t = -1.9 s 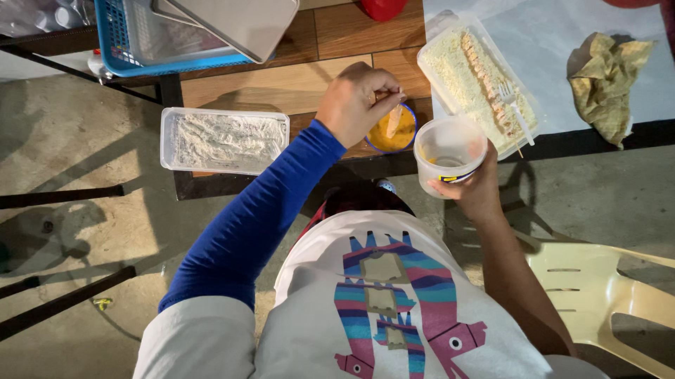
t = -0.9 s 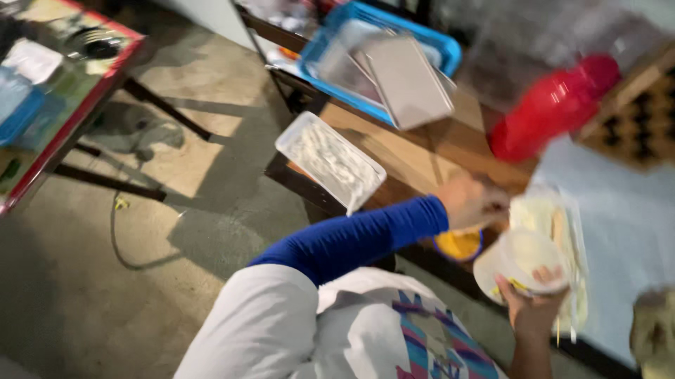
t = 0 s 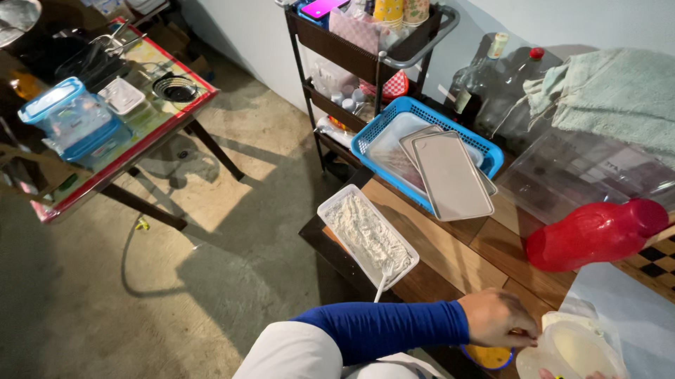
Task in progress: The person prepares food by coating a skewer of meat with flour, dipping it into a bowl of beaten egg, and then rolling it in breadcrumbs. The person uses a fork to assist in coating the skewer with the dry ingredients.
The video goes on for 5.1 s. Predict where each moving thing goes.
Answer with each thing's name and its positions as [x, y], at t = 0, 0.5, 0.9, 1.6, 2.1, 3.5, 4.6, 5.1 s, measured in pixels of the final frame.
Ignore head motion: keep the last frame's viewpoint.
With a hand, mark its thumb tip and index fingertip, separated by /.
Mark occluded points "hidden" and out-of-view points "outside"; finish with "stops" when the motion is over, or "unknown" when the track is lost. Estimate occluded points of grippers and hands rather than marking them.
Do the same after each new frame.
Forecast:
translucent round plastic tub: [574, 378] [572, 378] outside [582, 284] [594, 300] stops
blue plastic cup: [489, 357] [489, 357] [489, 357] [489, 357] [489, 357] [504, 338] [588, 341] [598, 338]
meat skewer: hidden hidden hidden [537, 316] [539, 317] [561, 322] hidden [616, 285]
left hand: [532, 348]/[529, 338] [533, 354]/[537, 348] [529, 335]/[528, 328] [533, 317]/[536, 311] [534, 314]/[536, 309] [557, 315]/[557, 308] unknown

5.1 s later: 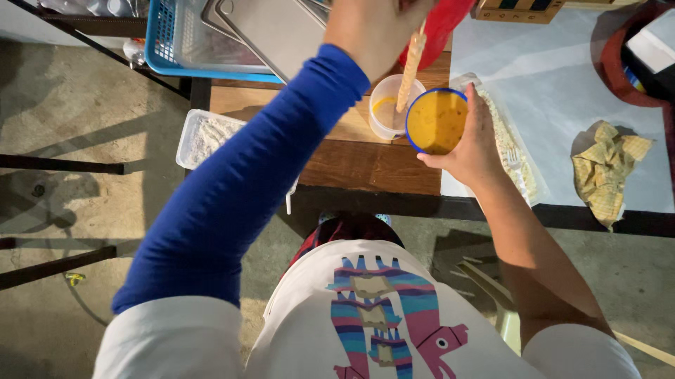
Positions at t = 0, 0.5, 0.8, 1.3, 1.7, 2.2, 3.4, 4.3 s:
blue plastic cup: [438, 121] [443, 111] [447, 105] [442, 97] [440, 93] [440, 90] [439, 86] [433, 89]
meat skewer: [410, 69] [411, 95] [399, 105] [396, 109] [398, 108] [397, 109] [400, 105] [400, 104]
left hand: [430, 6]/[415, 8] [430, 48]/[421, 45] [423, 54]/[416, 50] [421, 55]/[415, 51] [420, 55]/[414, 51] [422, 54]/[415, 50] [420, 56]/[418, 53] [419, 60]/[419, 55]
right hand: [421, 159]/[472, 85] [429, 156]/[483, 72] [436, 152]/[490, 63] [439, 144]/[485, 51] [436, 139]/[483, 45] [434, 139]/[484, 41] [438, 136]/[479, 34] [444, 137]/[464, 39]

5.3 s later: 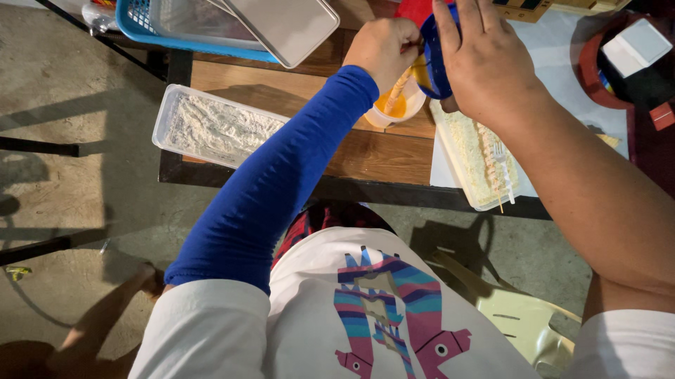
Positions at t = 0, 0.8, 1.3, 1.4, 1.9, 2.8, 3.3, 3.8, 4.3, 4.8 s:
blue plastic cup: [433, 58] [428, 10] hidden hidden hidden [459, 52] [440, 132] [413, 159] [431, 138] [431, 138]
meat skewer: [399, 87] [398, 87] [401, 89] [402, 89] [404, 89] [406, 86] [401, 80] [413, 85] [412, 81] [425, 83]
meat skewer: [489, 158] [489, 158] [489, 158] [489, 158] [489, 158] [489, 158] [489, 158] [489, 158] [489, 158] [565, 126]
left hand: [416, 49]/[414, 40] [413, 52]/[416, 44] [415, 53]/[412, 49] [416, 53]/[413, 48] [420, 50]/[416, 47] [421, 52]/[417, 49] [413, 53]/[413, 46] [420, 64]/[419, 58] [413, 71]/[412, 66] [416, 80]/[417, 76]
right hand: [449, 91]/outside [448, 47]/outside [453, 52]/outside [455, 52]/outside [471, 60]/outside [470, 91]/outside [415, 162]/[474, 116] [389, 182]/[436, 140] [458, 182]/[483, 169] [490, 204]/[498, 203]

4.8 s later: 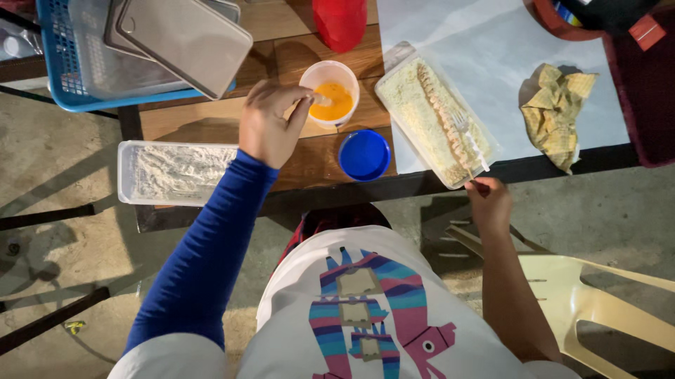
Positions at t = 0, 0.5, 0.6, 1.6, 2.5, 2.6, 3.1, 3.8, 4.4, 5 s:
meat skewer: [321, 100] [335, 93] [335, 93] [322, 102] [317, 80] [317, 79] [318, 81] [338, 90] [334, 105] [382, 54]
meat skewer: [444, 119] [454, 103] [454, 100] outside [194, 6] [193, 6] [181, 4] [211, 53] stops
left hand: [310, 100]/[309, 96] [320, 102]/[320, 98] [322, 102]/[322, 98] [343, 139]/[342, 125] [344, 130]/[345, 115] [343, 128]/[344, 114] [343, 130]/[345, 113] [343, 98]/[337, 87] [291, 149]/[280, 134] [275, 229]/[267, 218]
right hand: [467, 184]/[477, 181] [477, 175]/[474, 174] [476, 175]/[472, 174] [393, 70]/[391, 76] [278, 40]/[281, 44] [279, 41]/[281, 46] [276, 33]/[278, 32] [345, 100]/[342, 84] [371, 66]/[368, 58] outside

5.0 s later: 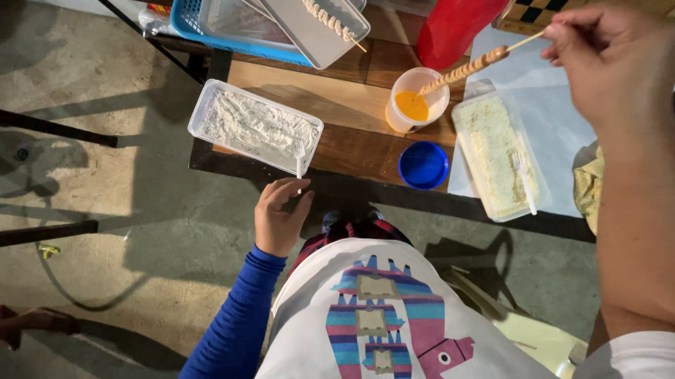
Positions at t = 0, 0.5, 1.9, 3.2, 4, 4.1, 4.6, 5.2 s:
meat skewer: [464, 71] [484, 76] [479, 112] [487, 154] [538, 168] stops
white plastic fork: [524, 182] [524, 182] [524, 182] [524, 182] [541, 191] [542, 192] [546, 203] [578, 213]
left hand: [309, 194]/[306, 182] [309, 197]/[308, 184] [315, 190]/[313, 177] [338, 196]/[338, 182] [379, 223]/[382, 212] [401, 233]/[403, 223] [445, 247]/[442, 239] [428, 241]/[426, 231]
right hand: [563, 40]/[558, 35] [576, 47]/[574, 43] [563, 136]/[562, 141] [467, 224]/[471, 225] [483, 213]/[488, 210] [482, 211]/[486, 205] [494, 215]/[495, 213] [507, 229]/[510, 223]

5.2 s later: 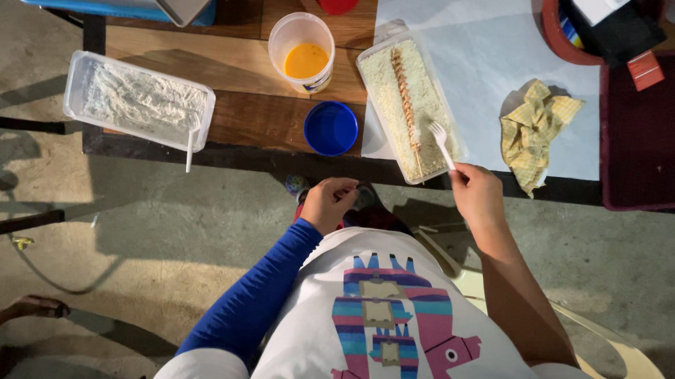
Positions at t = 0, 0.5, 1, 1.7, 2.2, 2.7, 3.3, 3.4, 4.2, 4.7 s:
meat skewer: [406, 101] [406, 101] [378, 81] [374, 80] [372, 81] [370, 81] stops
white plastic fork: [442, 144] [427, 140] [393, 141] [379, 136] [375, 137] [369, 126] [366, 121] [366, 121] [365, 131] [364, 134]
left hand: [354, 194]/[354, 184] [407, 191]/[407, 185] [422, 169]/[419, 180] stops
right hand: [451, 172]/[455, 164] [453, 174]/[457, 166] [458, 181]/[457, 173] [452, 178]/[451, 169] [455, 180]/[455, 171] [453, 168]/[452, 158] [452, 162]/[452, 153] [452, 160]/[450, 152] [457, 176]/[456, 166] [455, 177]/[454, 167]

